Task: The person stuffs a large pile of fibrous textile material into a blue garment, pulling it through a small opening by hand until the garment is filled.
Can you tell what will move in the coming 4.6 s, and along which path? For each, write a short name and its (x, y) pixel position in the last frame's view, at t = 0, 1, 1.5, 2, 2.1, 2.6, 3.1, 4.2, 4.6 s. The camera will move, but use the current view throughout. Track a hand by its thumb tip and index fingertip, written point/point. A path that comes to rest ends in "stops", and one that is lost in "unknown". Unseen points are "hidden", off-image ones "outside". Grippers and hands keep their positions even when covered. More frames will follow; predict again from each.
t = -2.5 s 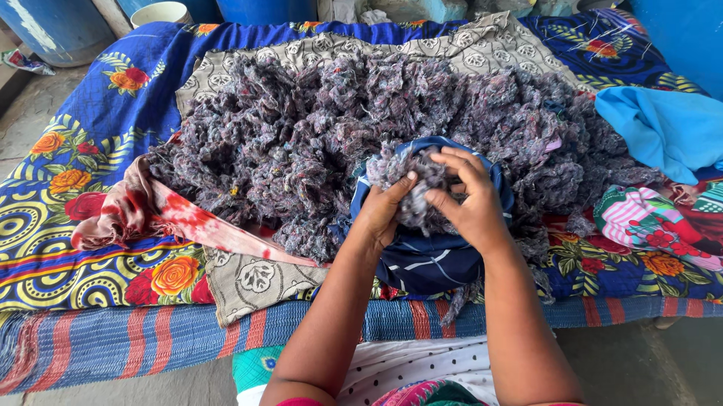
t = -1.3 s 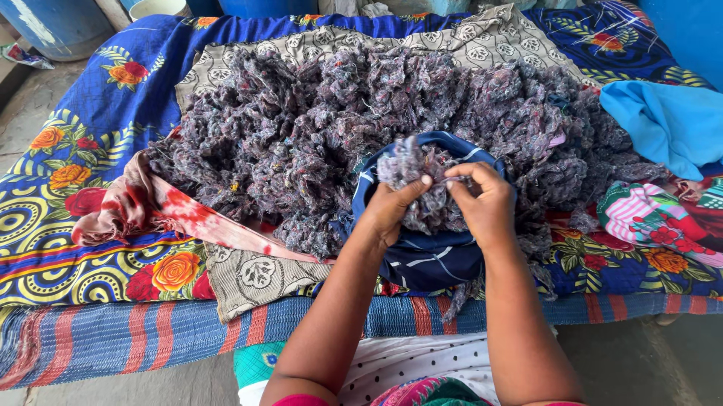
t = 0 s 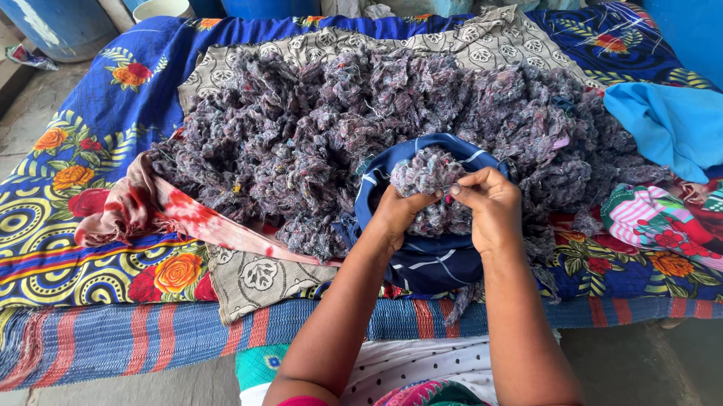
clump of grey-purple fibre: (427, 175) (419, 173) (420, 170) (422, 178) (419, 174) (413, 174) (409, 173) stops
left hand: (440, 195)/(438, 177) (442, 194)/(400, 149) (423, 186)/(420, 169) (435, 195)/(431, 175) (427, 189)/(427, 173) (422, 185)/(421, 169) (424, 188)/(425, 169) (415, 183)/(423, 163) (416, 191)/(419, 164)
right hand: (453, 190)/(463, 182) (452, 181)/(455, 160) (464, 176)/(467, 170) (455, 184)/(462, 178) (476, 177)/(485, 171) (455, 184)/(457, 178) (437, 199)/(444, 174) (448, 185)/(440, 176) (454, 187)/(449, 167)

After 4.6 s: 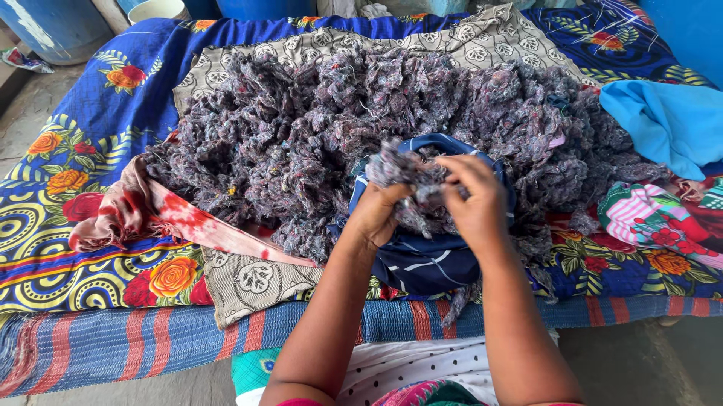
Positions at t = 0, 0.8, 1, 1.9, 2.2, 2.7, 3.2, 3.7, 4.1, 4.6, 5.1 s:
left hand: (412, 190)/(415, 163) (420, 186)/(417, 165) (427, 188)/(423, 166) (410, 171)/(409, 159) (393, 163)/(412, 165) (392, 164)/(407, 162) (393, 174)/(400, 160) (424, 189)/(421, 169) (401, 173)/(399, 159) (406, 175)/(399, 159) (401, 180)/(414, 172)
right hand: (450, 185)/(444, 166) (465, 178)/(464, 173) (465, 180)/(464, 174) (472, 172)/(473, 162) (420, 200)/(420, 177) (452, 182)/(447, 161) (461, 182)/(459, 171) (429, 195)/(430, 182) (459, 184)/(461, 178) (452, 189)/(452, 183) (442, 187)/(445, 170)

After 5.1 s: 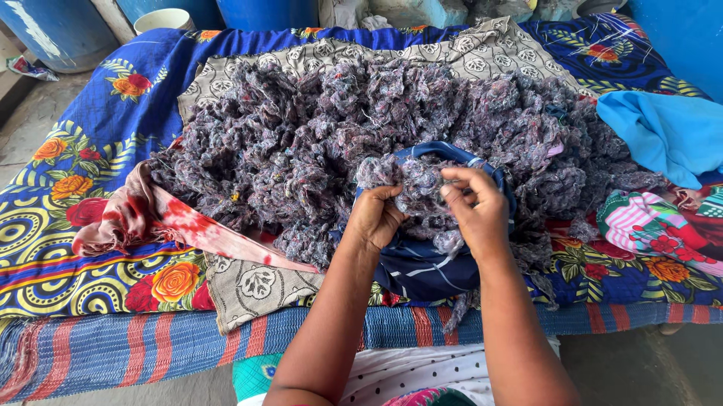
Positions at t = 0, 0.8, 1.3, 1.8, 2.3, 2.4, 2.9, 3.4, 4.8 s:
clump of grey-purple fibre: (401, 178) (392, 178) (405, 178) (401, 177) (403, 178) (406, 178) (412, 178) stops
left hand: (401, 184)/(414, 176) (393, 178)/(390, 160) (418, 193)/(421, 191) (414, 190)/(415, 174) (422, 194)/(424, 186) (425, 196)/(426, 189) (425, 184)/(421, 169) (418, 181)/(420, 177) (425, 189)/(428, 184)
right hand: (442, 191)/(445, 175) (461, 183)/(467, 177) (433, 192)/(433, 183) (461, 182)/(463, 176) (433, 194)/(434, 173) (432, 193)/(432, 178) (447, 187)/(451, 170) (443, 182)/(449, 168) (440, 190)/(444, 189)

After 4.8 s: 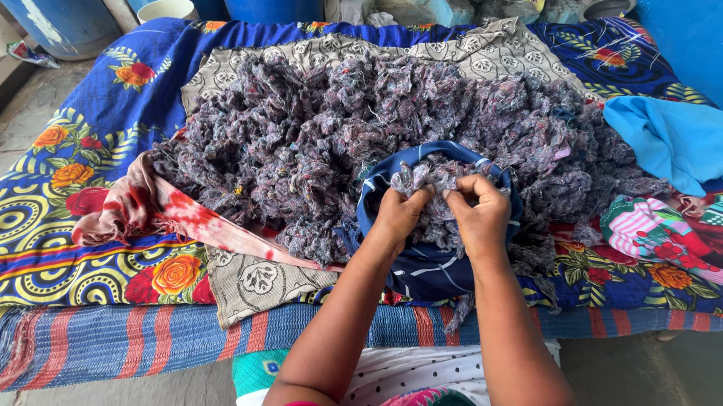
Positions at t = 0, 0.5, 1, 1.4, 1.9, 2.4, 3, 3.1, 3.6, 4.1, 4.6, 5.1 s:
clump of grey-purple fibre: (423, 180) (408, 177) (408, 180) (408, 177) (421, 185) (414, 179) (414, 182) (414, 178) (414, 183) (402, 173) (413, 173) (414, 174)
left hand: (432, 189)/(435, 184) (404, 173)/(405, 169) (402, 163)/(413, 144) (407, 167)/(413, 142) (414, 205)/(428, 169) (405, 188)/(409, 164) (424, 188)/(420, 178) (422, 186)/(418, 176) (428, 190)/(424, 176) (407, 176)/(409, 166) (426, 190)/(412, 156) (416, 186)/(400, 157)
right hand: (447, 190)/(451, 189) (469, 183)/(475, 172) (437, 204)/(434, 190) (442, 185)/(454, 154) (450, 183)/(453, 179) (483, 175)/(484, 168) (464, 181)/(463, 178) (480, 176)/(480, 171) (441, 179)/(445, 173) (437, 192)/(442, 180) (444, 191)/(449, 185) (471, 181)/(478, 179)

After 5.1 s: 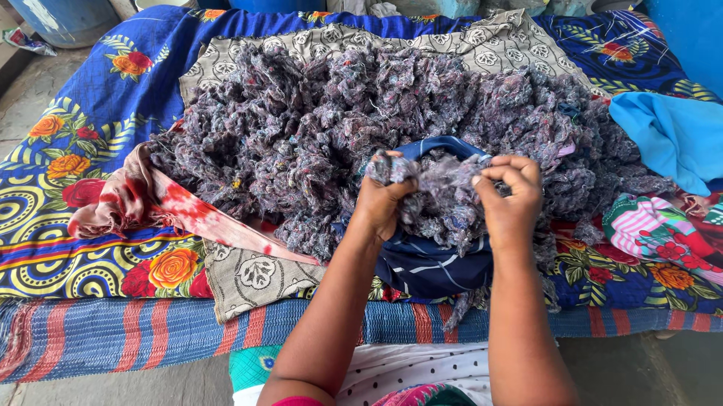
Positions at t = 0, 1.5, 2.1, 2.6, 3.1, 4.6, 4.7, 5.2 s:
clump of grey-purple fibre: (416, 173) (422, 182) (422, 178) (424, 182) (425, 181) (429, 180) (430, 178) (435, 179)
left hand: (417, 184)/(402, 155) (430, 188)/(437, 173) (425, 187)/(424, 183) (432, 194)/(430, 189) (438, 194)/(437, 190) (434, 187)/(433, 183) (434, 185)/(432, 184) (429, 182)/(431, 179)
right hand: (473, 180)/(480, 178) (454, 187)/(452, 179) (484, 176)/(490, 167) (453, 190)/(453, 182) (455, 181)/(459, 174) (445, 190)/(449, 177) (446, 187)/(448, 178) (466, 179)/(472, 179)

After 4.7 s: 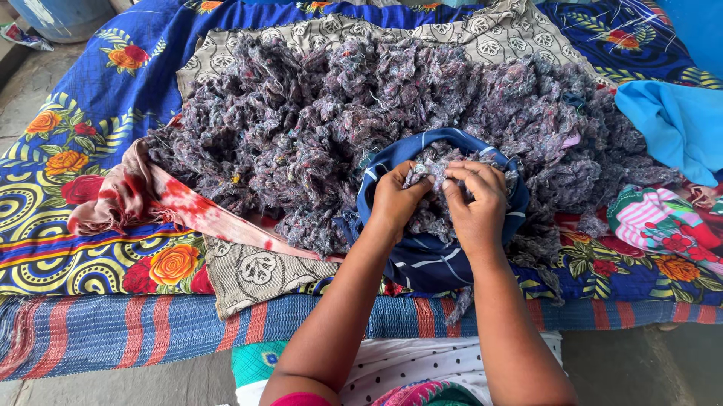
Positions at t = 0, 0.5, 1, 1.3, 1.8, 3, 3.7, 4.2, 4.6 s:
clump of grey-purple fibre: (429, 173) (435, 173) (432, 172) (440, 170) (441, 168) (441, 176) (426, 185) (449, 188) (437, 177)
left hand: (434, 180)/(432, 179) (428, 176)/(430, 173) (413, 156)/(431, 146) (422, 164)/(437, 149) (434, 178)/(435, 172) (420, 171)/(429, 156) (412, 180)/(415, 140) (437, 191)/(440, 181) (422, 172)/(421, 172)
right hand: (446, 182)/(448, 172) (467, 174)/(473, 173) (431, 187)/(438, 171) (441, 185)/(444, 181) (440, 182)/(448, 181) (439, 187)/(446, 169) (426, 192)/(432, 184) (459, 181)/(466, 174) (450, 185)/(458, 167)

